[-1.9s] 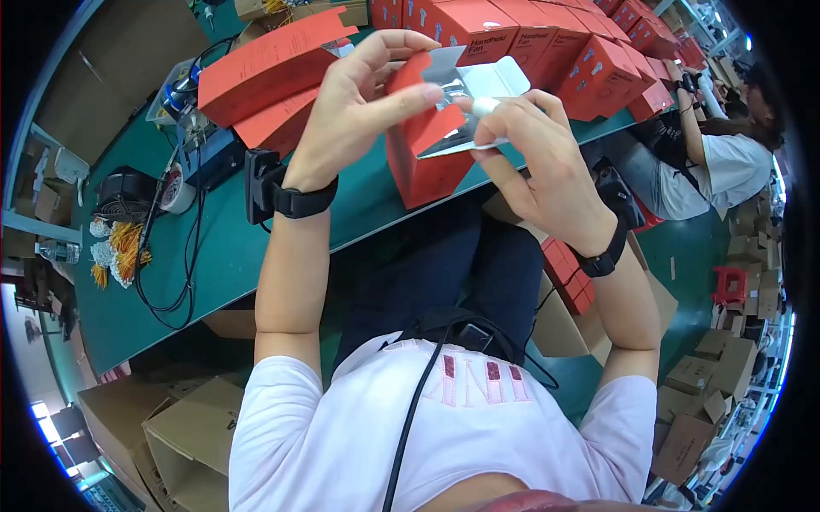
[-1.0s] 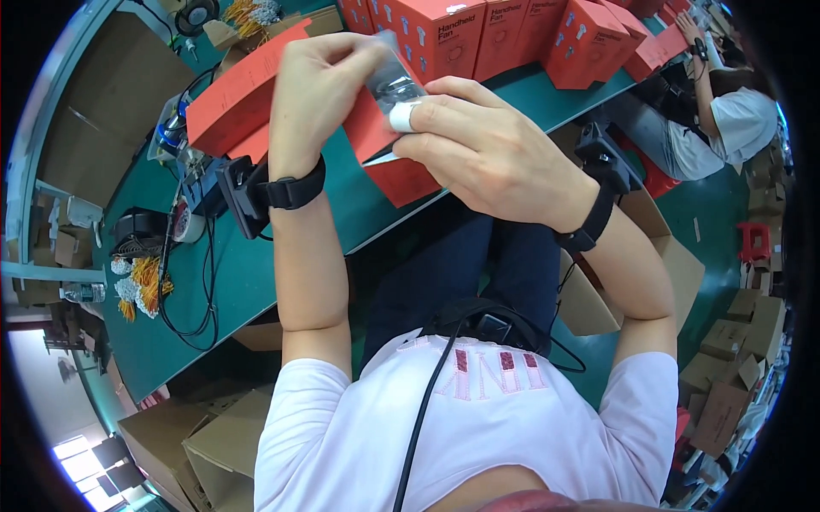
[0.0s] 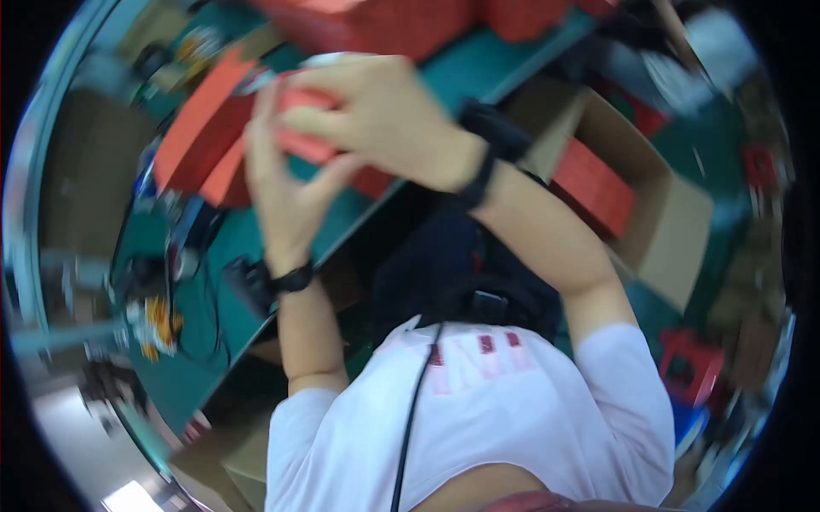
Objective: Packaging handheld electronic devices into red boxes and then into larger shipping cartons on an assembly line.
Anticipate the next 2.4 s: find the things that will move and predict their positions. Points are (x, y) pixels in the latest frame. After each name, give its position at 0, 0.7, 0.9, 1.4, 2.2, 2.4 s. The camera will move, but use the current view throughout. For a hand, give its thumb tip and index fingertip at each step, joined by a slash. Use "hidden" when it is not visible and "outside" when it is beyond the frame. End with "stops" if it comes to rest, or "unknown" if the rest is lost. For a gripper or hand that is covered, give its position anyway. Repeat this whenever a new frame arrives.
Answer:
red handheld fan box: (320, 128) (324, 121) (321, 122) (394, 171) outside outside
left hand: (364, 154)/(279, 88) (393, 149)/(276, 83) (386, 146)/(269, 84) (322, 114)/(377, 102) (490, 74)/(455, 67) (515, 56)/(453, 41)
right hand: (305, 130)/(299, 97) (328, 93)/(318, 67) (332, 108)/(313, 70) (452, 221)/(413, 245) outside outside

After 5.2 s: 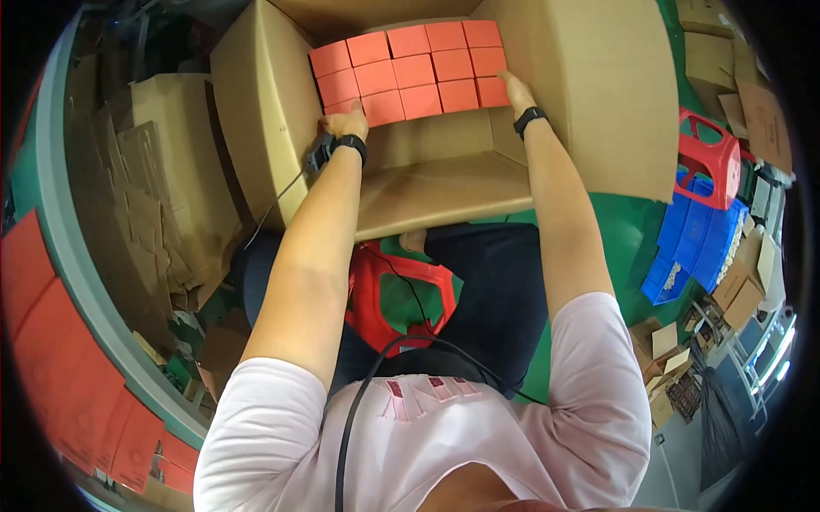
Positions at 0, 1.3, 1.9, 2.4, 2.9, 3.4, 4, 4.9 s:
row of red fan boxes: (407, 104) (433, 124) (440, 114) (476, 120) (498, 272) hidden outside (220, 467)
red handheld fan box: (493, 91) (518, 115) (558, 99) (703, 138) hidden hidden hidden (175, 460)
left hand: (359, 101)/(319, 117) (372, 110)/(351, 123) (349, 121)/(333, 131) (315, 156)/(300, 140) (232, 228)/(238, 180) outside (260, 510)/(238, 495) outside
right hand: (498, 69)/(506, 78) (510, 93)/(523, 104) (561, 88)/(569, 96) (726, 207)/(733, 187) unknown

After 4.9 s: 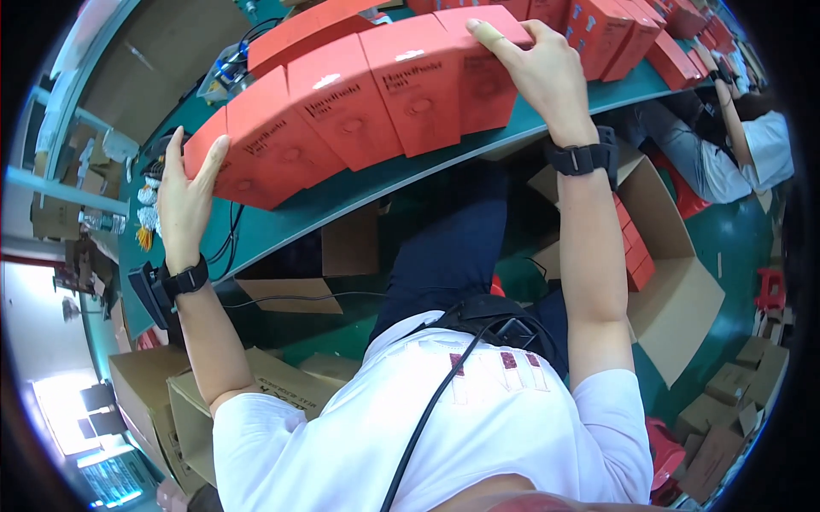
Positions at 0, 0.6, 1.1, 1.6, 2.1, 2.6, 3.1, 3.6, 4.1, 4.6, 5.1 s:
row of red fan boxes: (336, 115) (320, 95) (322, 107) stops
red handheld fan box: (487, 70) (472, 63) (472, 63) (472, 63) (472, 63) (471, 76) (551, 107) (493, 65) (505, 74) (508, 71) (529, 97)
left hand: (224, 140)/(184, 134) (235, 127)/(181, 106) (248, 110)/(237, 71) (318, 133)/(321, 76) (473, 234)/(485, 193) (468, 150)/(455, 116) (482, 145)/(495, 105) (518, 96)/(460, 49) (535, 106)/(468, 54) (540, 104)/(470, 51) (550, 138)/(490, 69)
right hand: (479, 42)/(516, 34) (741, 223)/(766, 218) unknown

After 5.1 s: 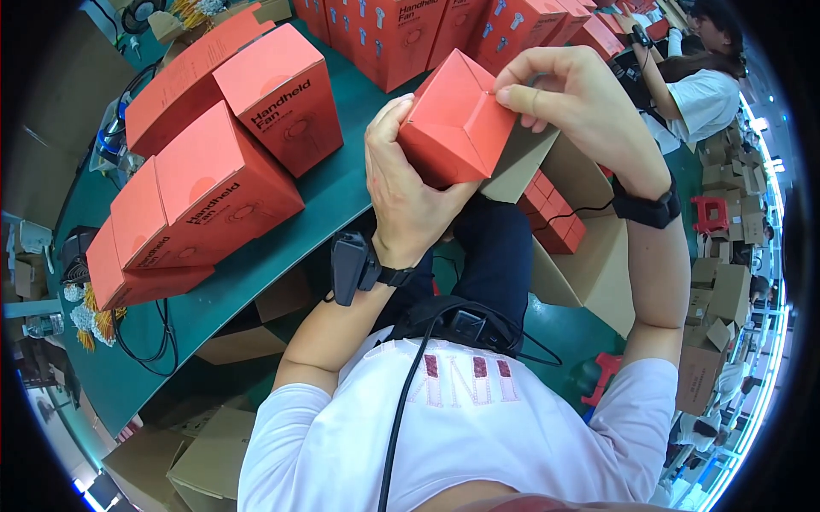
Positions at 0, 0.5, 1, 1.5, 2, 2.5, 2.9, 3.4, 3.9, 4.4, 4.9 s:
red handheld fan box: (455, 122) (464, 151) (476, 151) (453, 96) (429, 82) (431, 96) (485, 125) (454, 107) (430, 109) (421, 109) (429, 106)
clear plastic accessory bag: hidden hidden hidden hidden hidden (448, 80) (496, 124) hidden hidden hidden (498, 77)
left hand: (481, 163)/(409, 100) (499, 188)/(453, 137) (499, 184)/(466, 128) (462, 141)/(406, 37) (431, 116)/(441, 53) (446, 138)/(380, 89) (491, 169)/(462, 137) (499, 168)/(537, 142) (444, 149)/(454, 68) (420, 137)/(435, 59) (436, 141)/(427, 63)
right hand: (501, 96)/(503, 95) (524, 146)/(539, 152) (542, 146)/(551, 153) (524, 132)/(512, 111) (489, 79)/(475, 45) (493, 97)/(488, 65) (528, 121)/(524, 99) (510, 135)/(506, 102) (475, 126)/(461, 114) (438, 103)/(446, 120) (489, 85)/(490, 91)

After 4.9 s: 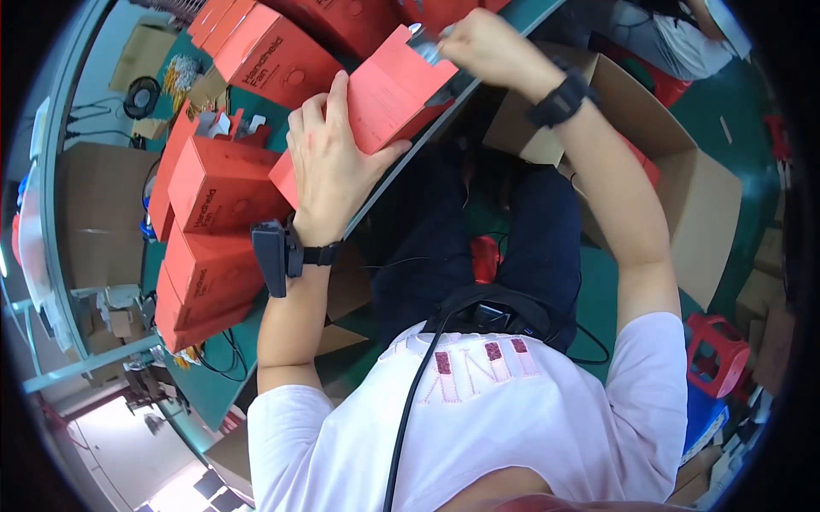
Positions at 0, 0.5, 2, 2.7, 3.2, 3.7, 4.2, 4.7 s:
red handheld fan box: (372, 113) (367, 103) (342, 145) (333, 143) (333, 143) (333, 141) (331, 144) (338, 145)
gray handheld fan in white sleeve: hidden hidden (397, 74) (390, 58) (391, 59) (392, 54) (361, 66) (368, 55)
clear plastic accessory bag: (427, 49) hidden (382, 95) stops
left hand: (400, 143)/(346, 72) (429, 81)/(375, 21) (409, 111)/(362, 74) (399, 106)/(354, 57) (401, 100)/(357, 63) (404, 103)/(355, 55) (405, 103)/(350, 57) (402, 104)/(367, 66)
right hand: (446, 52)/(456, 55) (429, 35)/(426, 33) (406, 17)/(418, 11) (385, 5)/outside outside outside outside/(347, 5) (252, 67)/(291, 45)

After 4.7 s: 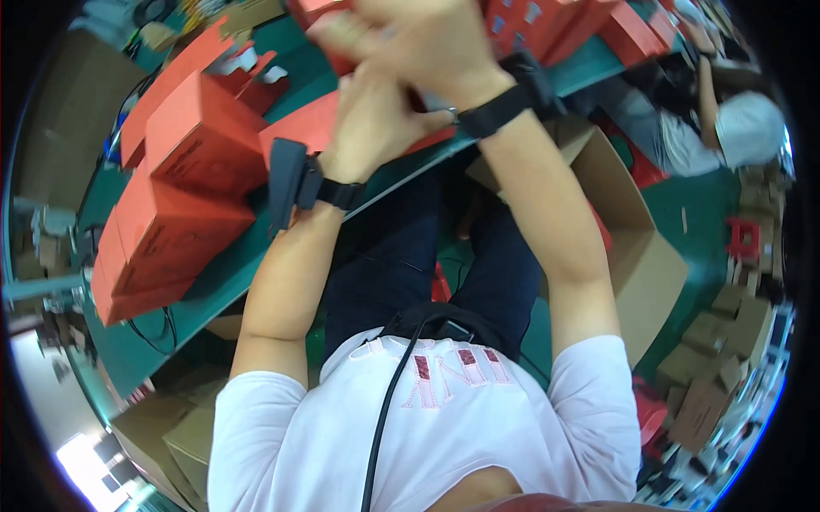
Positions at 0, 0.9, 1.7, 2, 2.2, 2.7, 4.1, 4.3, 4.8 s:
red handheld fan box: (346, 132) (352, 128) (323, 165) stops
gray handheld fan in white sleeve: (437, 58) (445, 46) (507, 182) (476, 217) (457, 161) (481, 221) (442, 224) (450, 233) (463, 232)
left hand: (432, 114)/(413, 66) (436, 116)/(397, 52) (447, 192)/(446, 151) (399, 226)/(382, 181) (320, 191)/(363, 181) (343, 196)/(368, 157) (389, 125)/(441, 132) (398, 119)/(448, 123) (412, 104)/(461, 103)
right hand: (332, 14)/(376, 13) outside (631, 184)/(635, 145) (593, 223)/(605, 199) (650, 275)/(655, 238) (583, 272)/(560, 245) (471, 287)/(452, 251) (473, 293)/(459, 248) (486, 314)/(504, 231)

